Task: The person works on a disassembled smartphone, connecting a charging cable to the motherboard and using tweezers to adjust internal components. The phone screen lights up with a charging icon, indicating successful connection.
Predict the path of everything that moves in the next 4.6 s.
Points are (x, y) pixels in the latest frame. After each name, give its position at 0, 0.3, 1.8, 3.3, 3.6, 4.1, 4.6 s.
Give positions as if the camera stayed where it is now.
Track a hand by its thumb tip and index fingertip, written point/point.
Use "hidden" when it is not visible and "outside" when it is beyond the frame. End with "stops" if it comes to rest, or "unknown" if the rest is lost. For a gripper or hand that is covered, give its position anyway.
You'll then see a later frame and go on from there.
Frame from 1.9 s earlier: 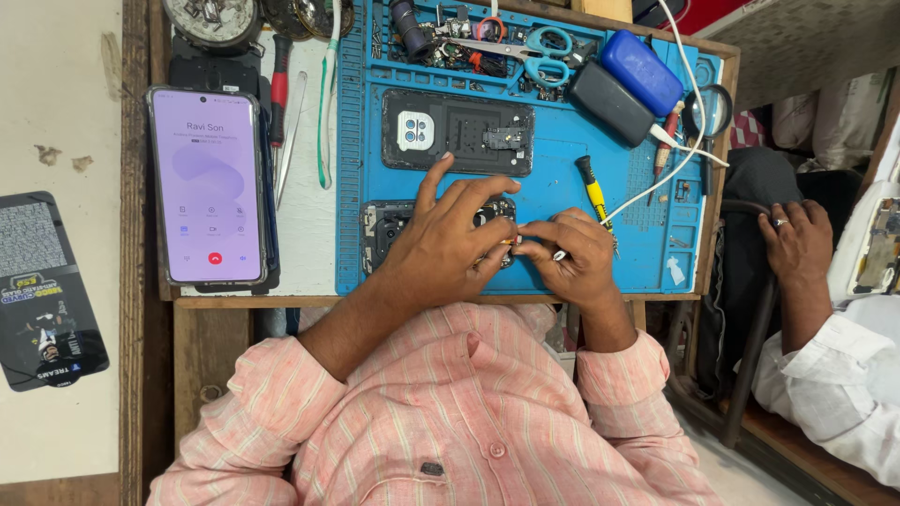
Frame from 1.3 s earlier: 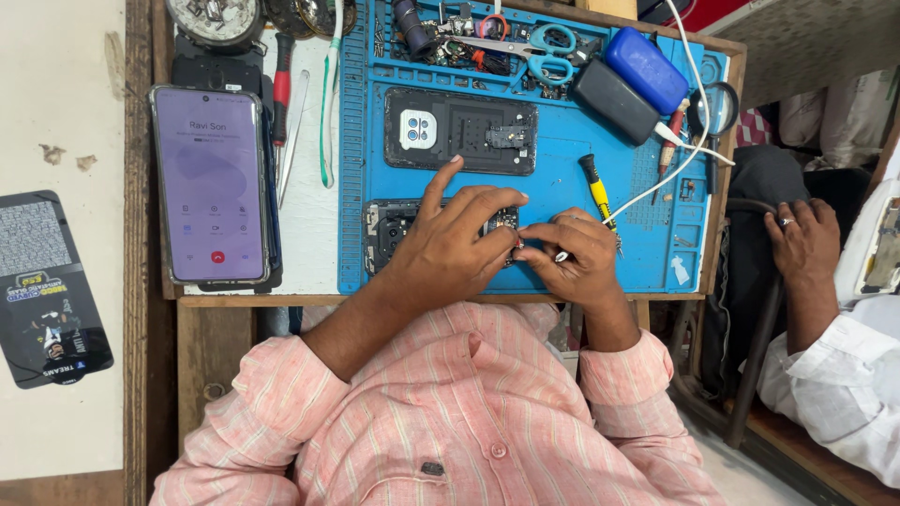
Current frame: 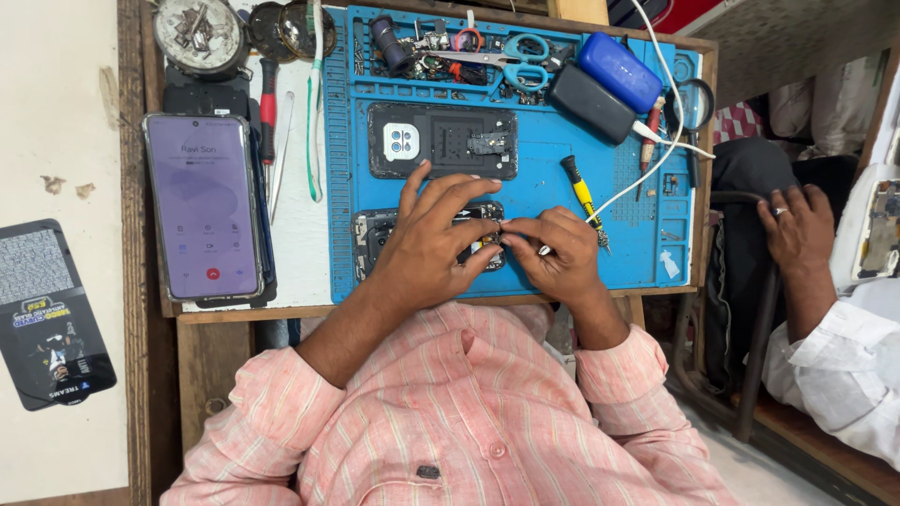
right hand: (500, 238)/(508, 224) (497, 243)/(507, 227) (490, 245)/(501, 226) (690, 229)/(693, 215) (678, 233)/(678, 223) (675, 225)/(676, 218) (672, 227)/(674, 215)

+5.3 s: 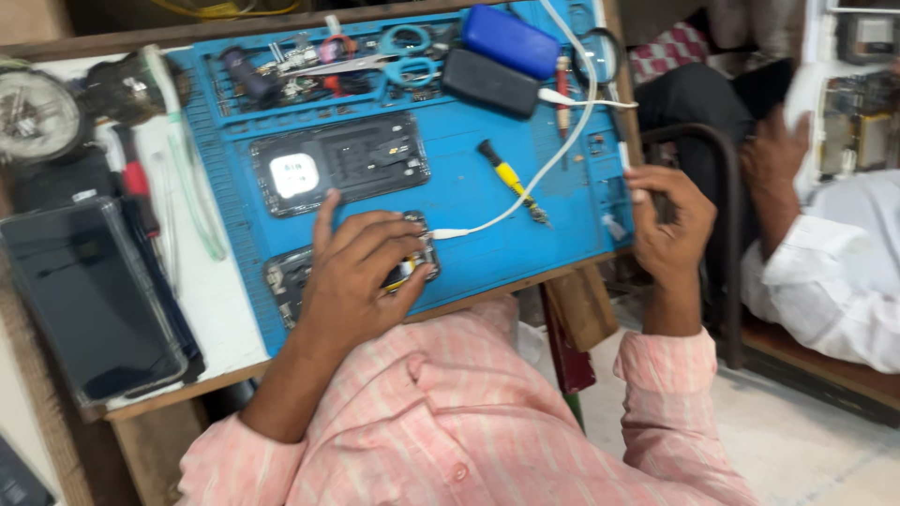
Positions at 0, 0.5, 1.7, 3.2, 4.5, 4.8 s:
small thin metal tool: (627, 174) (477, 232) (440, 249) (429, 264) (441, 258) (441, 256)
right hand: (640, 189)/(634, 186) (487, 239)/(486, 224) (450, 255)/(459, 249) (429, 271)/(451, 272) (452, 256)/(468, 254) (454, 256)/(466, 255)

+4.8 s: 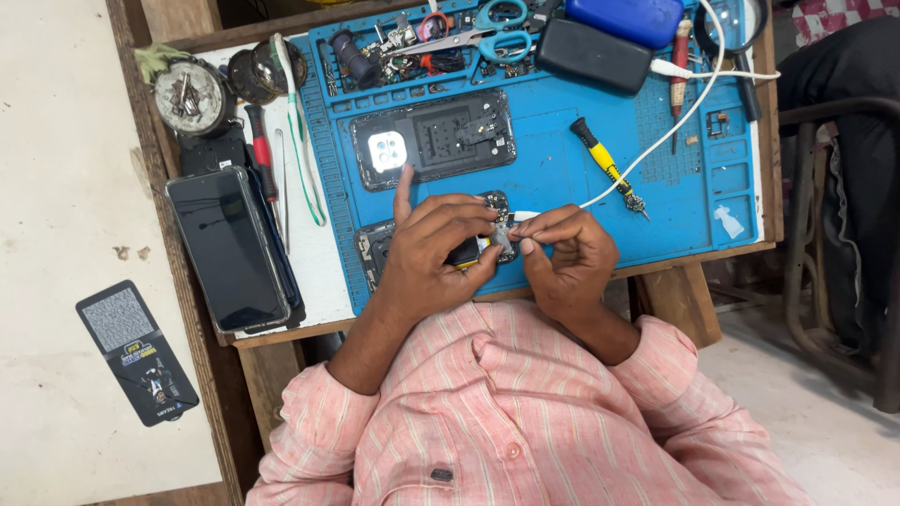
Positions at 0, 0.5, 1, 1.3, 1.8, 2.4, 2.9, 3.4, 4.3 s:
right hand: (527, 237)/(539, 237) (512, 247)/(527, 247) (508, 246)/(522, 249) (503, 246)/(519, 247) (501, 244)/(521, 247) (501, 246)/(521, 246) (500, 240)/(524, 248) (503, 239)/(526, 242) (516, 249)/(533, 245)

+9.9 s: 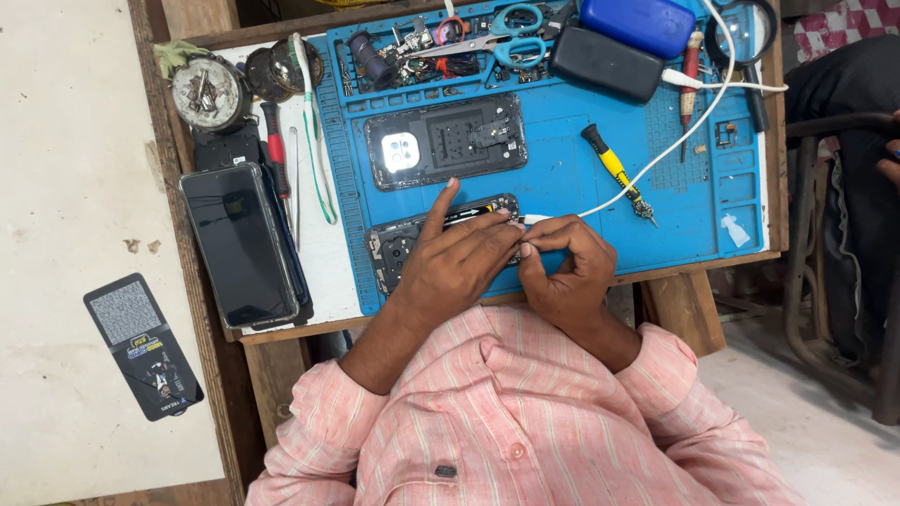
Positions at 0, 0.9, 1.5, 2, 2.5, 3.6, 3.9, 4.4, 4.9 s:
left hand: (518, 250)/(516, 228) (514, 251)/(515, 229) (509, 251)/(517, 235) (508, 254)/(515, 239) (515, 252)/(509, 241) (514, 250)/(507, 246) (514, 250)/(505, 248) (515, 252)/(505, 246) (522, 254)/(513, 246)
right hand: (525, 242)/(539, 244) (527, 243)/(541, 246) (527, 242)/(540, 247) (536, 243)/(548, 246) (543, 237)/(554, 240) (539, 240)/(555, 224) stops

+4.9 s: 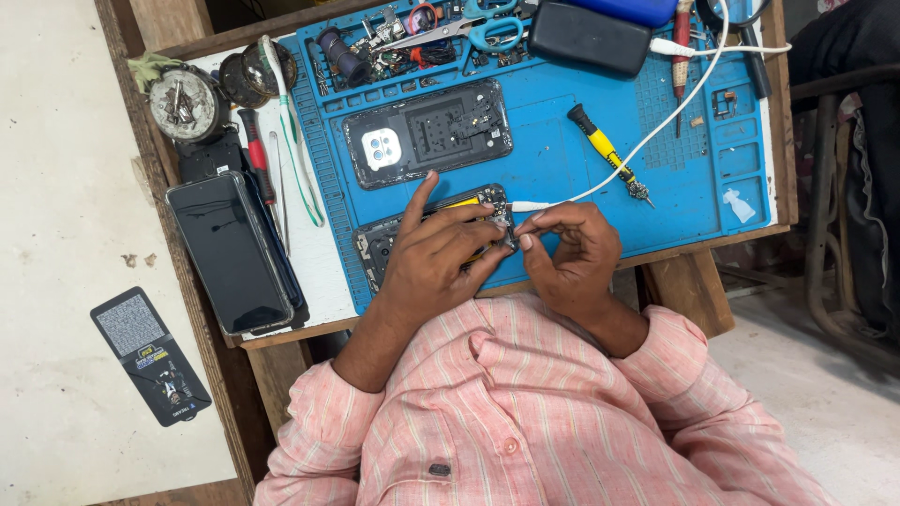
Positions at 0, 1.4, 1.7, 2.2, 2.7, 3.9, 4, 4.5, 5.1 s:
left hand: (508, 248)/(497, 240) (509, 249)/(499, 232) (509, 247)/(499, 230) stops
right hand: (526, 234)/(541, 217) (527, 229)/(543, 228) (526, 229)/(542, 227) (525, 226)/(540, 219) (522, 225)/(540, 216) (522, 220)/(530, 216) (521, 223)/(529, 221) (526, 221)/(534, 225) (520, 224)/(526, 227)

